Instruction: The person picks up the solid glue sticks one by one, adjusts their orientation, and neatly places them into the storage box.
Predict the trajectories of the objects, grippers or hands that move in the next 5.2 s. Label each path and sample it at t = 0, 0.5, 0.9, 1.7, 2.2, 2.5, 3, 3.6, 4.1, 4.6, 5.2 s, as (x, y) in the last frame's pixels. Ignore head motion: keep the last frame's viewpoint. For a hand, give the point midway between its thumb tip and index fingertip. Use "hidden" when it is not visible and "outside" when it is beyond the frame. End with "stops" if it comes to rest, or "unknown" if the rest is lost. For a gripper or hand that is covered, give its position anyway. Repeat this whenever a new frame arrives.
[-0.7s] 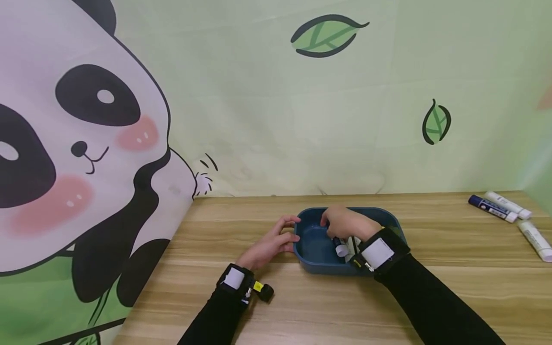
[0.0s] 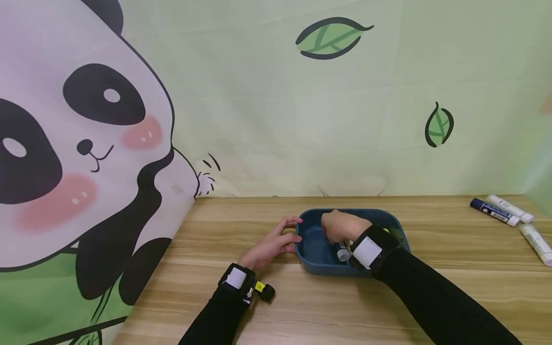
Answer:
right hand: (321, 234) (323, 234) (327, 245) (329, 242) (329, 245) (328, 245) (325, 246) (325, 245) (325, 235) (337, 211) (361, 200)

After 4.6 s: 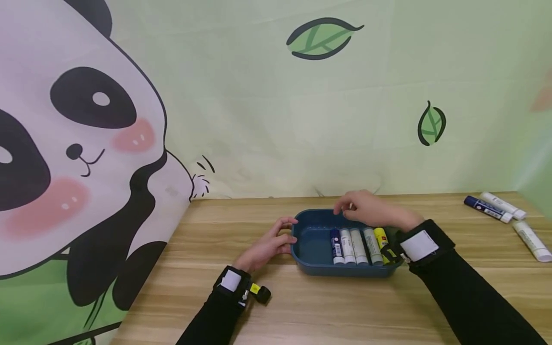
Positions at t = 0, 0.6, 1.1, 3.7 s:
right hand: (332, 211) (355, 200) (375, 191) (459, 201)

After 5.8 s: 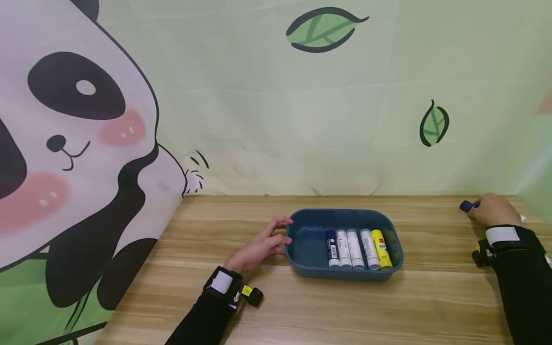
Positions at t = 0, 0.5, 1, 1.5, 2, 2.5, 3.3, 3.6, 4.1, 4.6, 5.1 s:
navy glue stick with white base: hidden hidden (467, 204) (454, 204) (447, 204) (433, 203) (399, 198) (390, 199) (371, 208) (358, 217) (343, 221)

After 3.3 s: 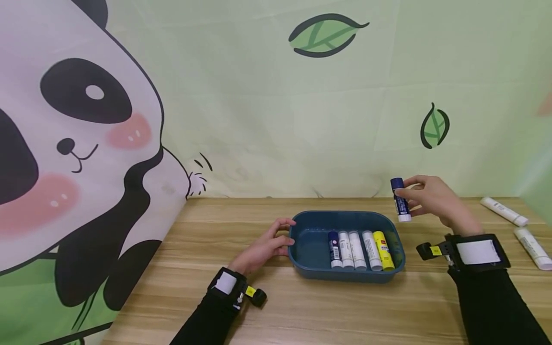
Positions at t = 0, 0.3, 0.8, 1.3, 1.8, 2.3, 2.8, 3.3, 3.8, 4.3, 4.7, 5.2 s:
navy glue stick with white base: (400, 199) (392, 201) (373, 210) (360, 218) (345, 223) (332, 233) (334, 240) (316, 250) (302, 248) stops
right hand: (386, 186) (376, 188) (358, 195) (345, 205) (330, 210) (317, 221) (314, 227) (312, 229) (303, 232) (300, 236) (300, 235) (306, 230)

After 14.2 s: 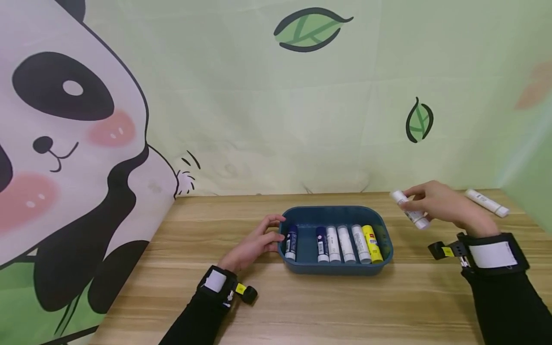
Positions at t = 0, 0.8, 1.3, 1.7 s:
white glue stick: (411, 209) (370, 211) (337, 216) (326, 222)
right hand: (388, 199) (353, 200) (323, 207) (314, 215)

